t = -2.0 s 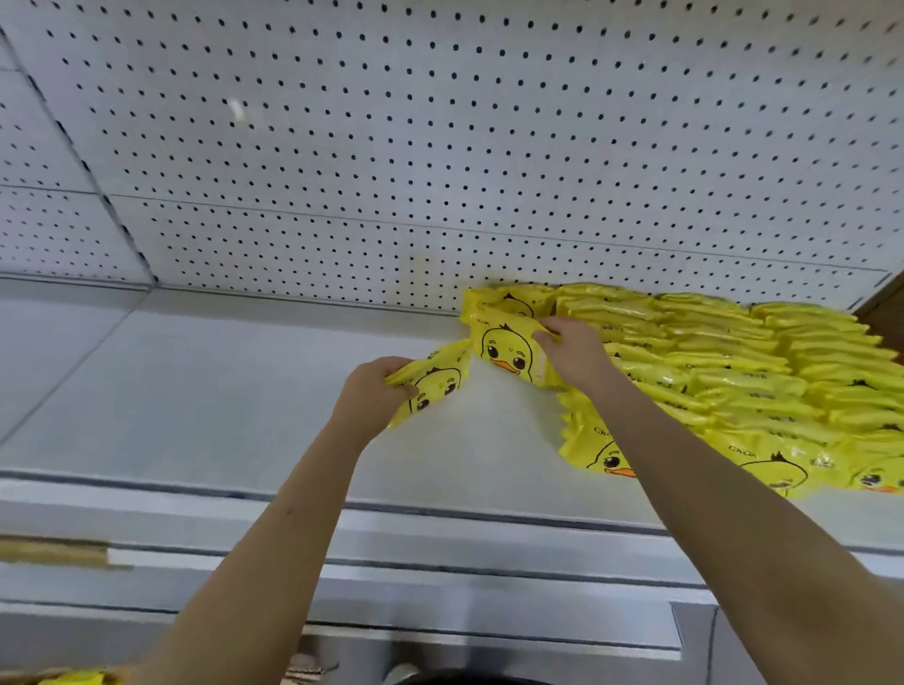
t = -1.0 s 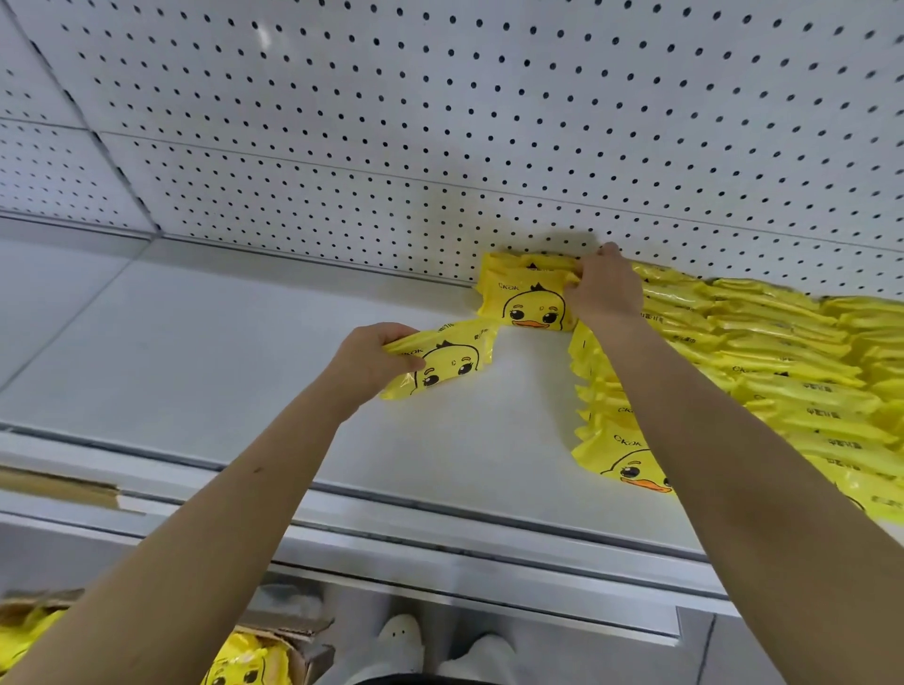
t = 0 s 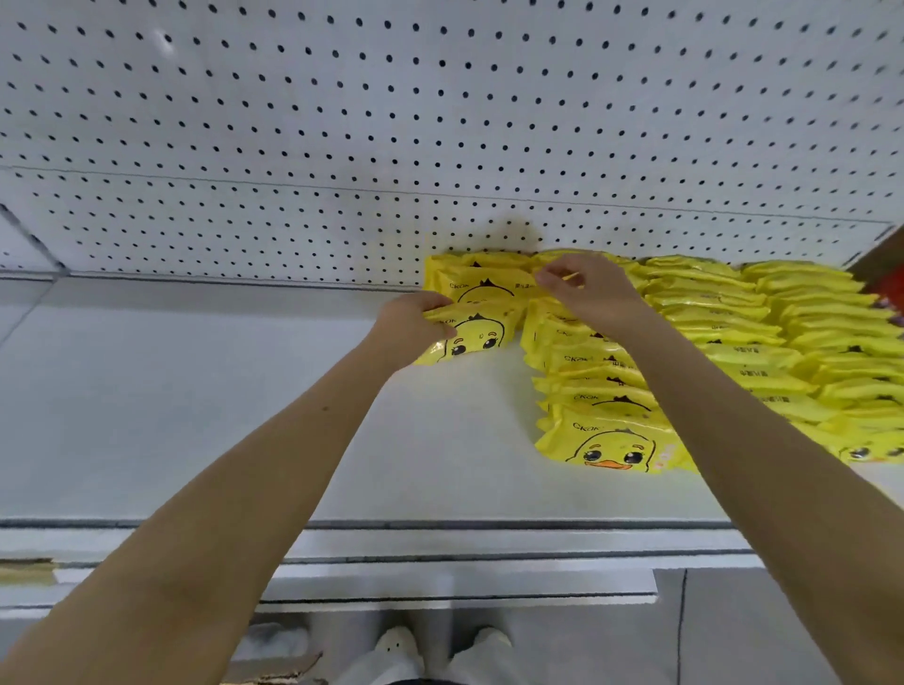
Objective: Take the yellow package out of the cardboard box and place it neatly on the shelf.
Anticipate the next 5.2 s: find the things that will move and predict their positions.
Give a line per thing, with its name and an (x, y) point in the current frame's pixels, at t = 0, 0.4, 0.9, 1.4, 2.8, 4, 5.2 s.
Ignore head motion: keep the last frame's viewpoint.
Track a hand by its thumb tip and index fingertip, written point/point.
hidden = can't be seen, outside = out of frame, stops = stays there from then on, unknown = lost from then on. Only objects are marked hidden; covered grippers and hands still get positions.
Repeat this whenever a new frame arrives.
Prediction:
yellow duck package: (469, 332) (489, 309) (488, 311) (481, 301) stops
left hand: (454, 328)/(453, 302) (467, 299)/(458, 273) (471, 312)/(447, 272) (447, 390)/(426, 350) outside outside outside
right hand: (538, 273)/(537, 277) (590, 289)/(587, 292) (567, 316)/(567, 306) (525, 375)/(523, 339) outside outside outside

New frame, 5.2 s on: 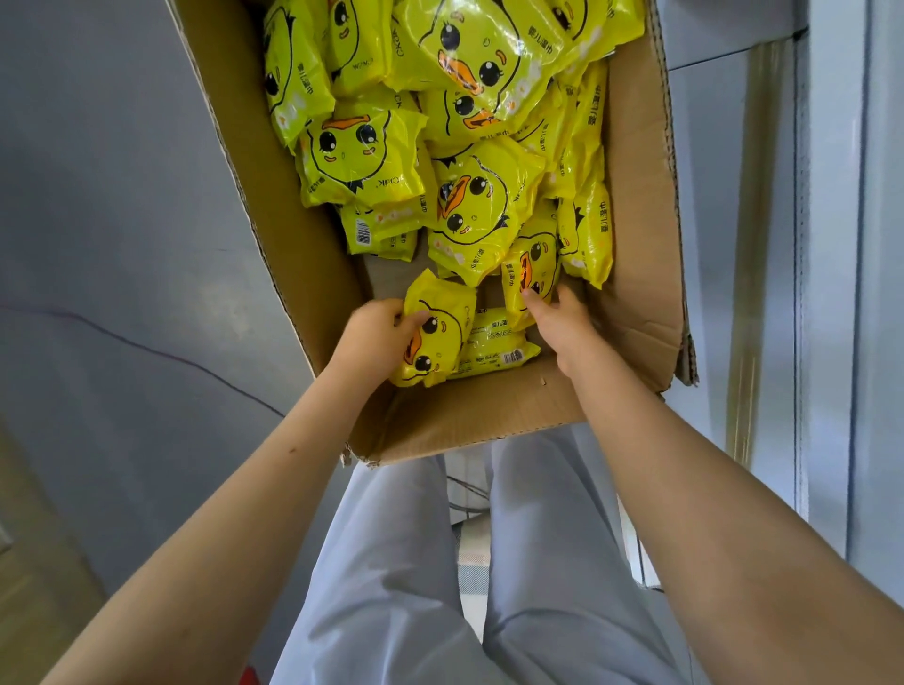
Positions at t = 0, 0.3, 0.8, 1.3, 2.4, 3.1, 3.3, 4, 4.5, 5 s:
yellow duck package: (530, 268) (529, 267) (529, 284) (734, 404) hidden hidden outside outside hidden hidden
yellow duck package: (432, 331) (444, 339) (428, 325) (486, 393) hidden hidden hidden hidden outside outside
left hand: (424, 308)/(401, 335) (433, 330)/(420, 330) (418, 348)/(394, 311) (463, 346)/(443, 302) unknown
right hand: (523, 287)/(547, 282) (518, 284)/(551, 283) (511, 313)/(535, 310) (735, 439)/(743, 407) unknown

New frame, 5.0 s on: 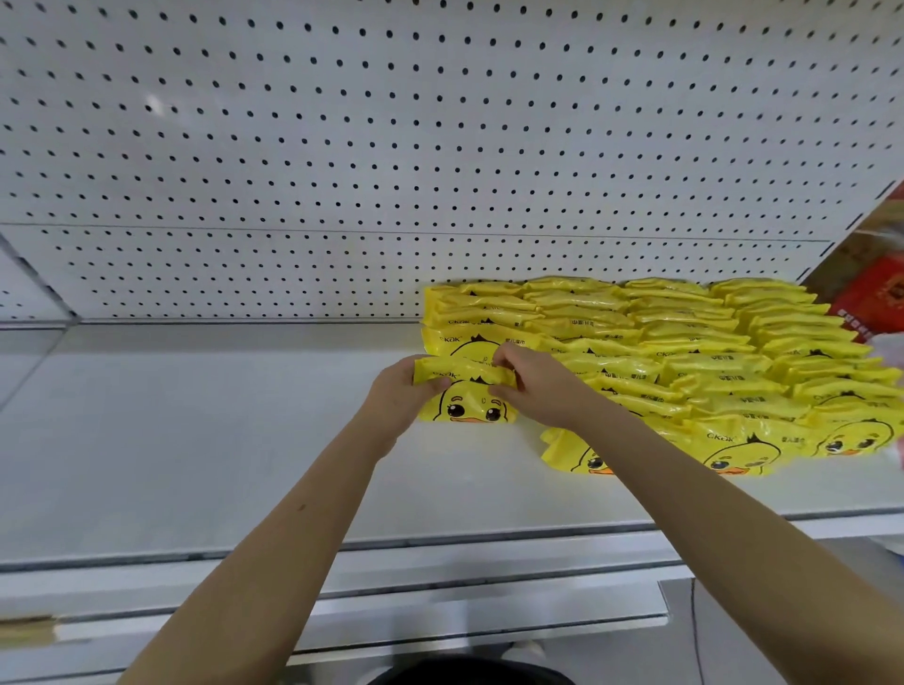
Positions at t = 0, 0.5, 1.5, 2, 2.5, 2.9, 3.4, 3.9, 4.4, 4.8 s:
yellow duck package: (465, 391) (463, 396) (482, 368) (480, 369) (482, 370) (483, 371) (478, 356) stops
left hand: (448, 380)/(449, 363) (443, 383)/(447, 367) (461, 363)/(464, 346) (460, 354)/(450, 338) (464, 375)/(445, 338) (445, 404)/(437, 357) (486, 499)/(474, 445) outside/(364, 633) outside outside
right hand: (489, 389)/(495, 372) (508, 388)/(500, 370) (530, 366)/(519, 341) (514, 372)/(515, 332) (508, 377)/(507, 324) (516, 401)/(527, 353) (553, 498)/(552, 443) (463, 673)/(447, 597) outside outside

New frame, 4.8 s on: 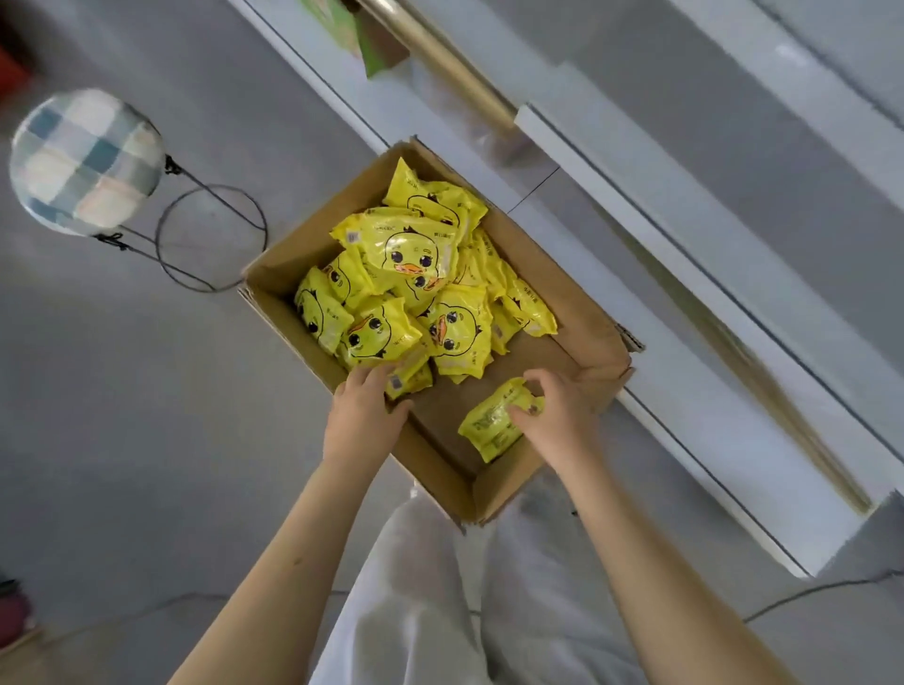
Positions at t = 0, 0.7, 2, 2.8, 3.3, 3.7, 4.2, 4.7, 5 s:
yellow duck package: (458, 332) (458, 328) (507, 370) outside outside outside outside outside outside
yellow duck package: hidden hidden (435, 382) (707, 372) outside outside outside outside outside
left hand: (406, 399)/(390, 360) (393, 345)/(377, 308) (421, 368)/(404, 369) (714, 352)/(715, 318) outside outside outside outside outside
right hand: (508, 402)/(523, 372) (464, 339)/(491, 322) (500, 359)/(515, 357) outside outside outside outside outside outside

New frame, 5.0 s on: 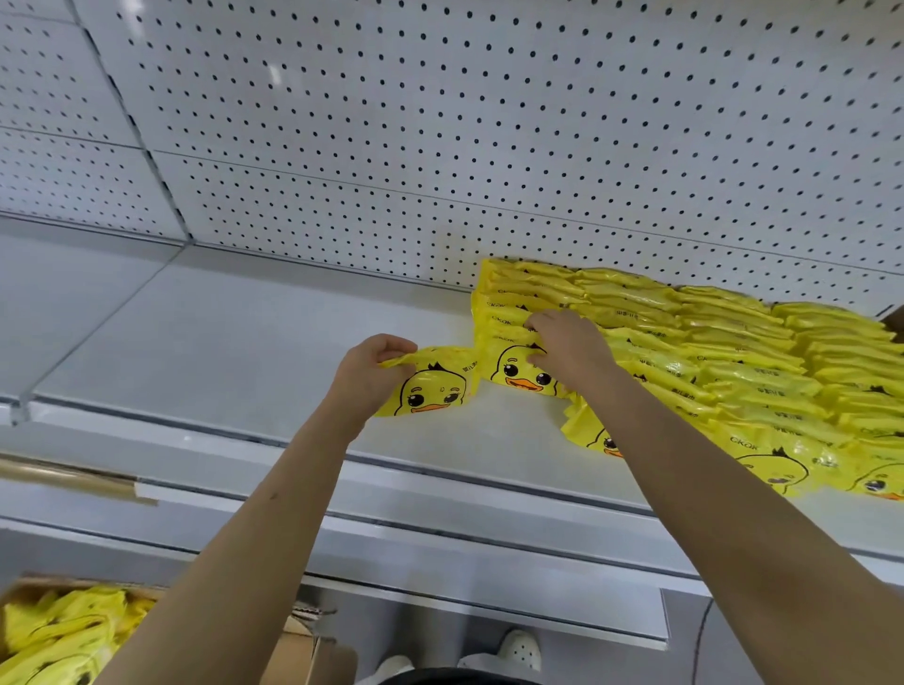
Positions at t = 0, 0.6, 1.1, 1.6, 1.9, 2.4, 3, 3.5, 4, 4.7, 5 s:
yellow duck package: (431, 383) (486, 399) (514, 390) (521, 379) stops
left hand: (411, 365)/(416, 348) (472, 375)/(478, 360) (484, 373)/(488, 361) (495, 359)/(487, 344) (491, 365)/(476, 341) (462, 416)/(449, 380) (441, 521)/(425, 479) outside/(260, 653) outside outside outside
right hand: (528, 355)/(528, 326) (505, 403)/(511, 365) (533, 390)/(543, 357) (543, 377)/(556, 357) (542, 379)/(557, 345) (522, 451)/(537, 424) (503, 590)/(512, 551) outside/(381, 668) outside outside outside

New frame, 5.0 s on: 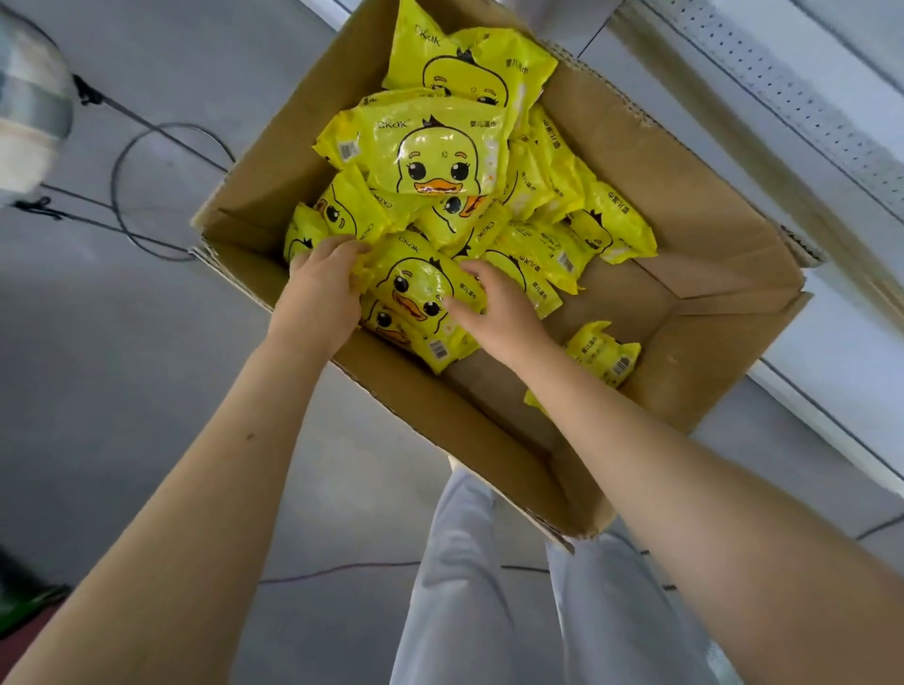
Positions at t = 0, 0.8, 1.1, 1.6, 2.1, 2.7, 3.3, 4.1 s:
yellow duck package: (421, 288) (432, 309) (451, 320) (558, 344) outside hidden hidden hidden
yellow duck package: (307, 237) (386, 293) (388, 300) (456, 304) (700, 390) hidden hidden hidden
left hand: (344, 276)/(362, 243) (387, 284)/(370, 263) (368, 305)/(370, 261) (457, 319)/(416, 290) (862, 450)/(631, 298) unknown
right hand: (445, 298)/(459, 263) (445, 324)/(458, 302) (472, 327)/(459, 320) (600, 353)/(584, 363) outside unknown

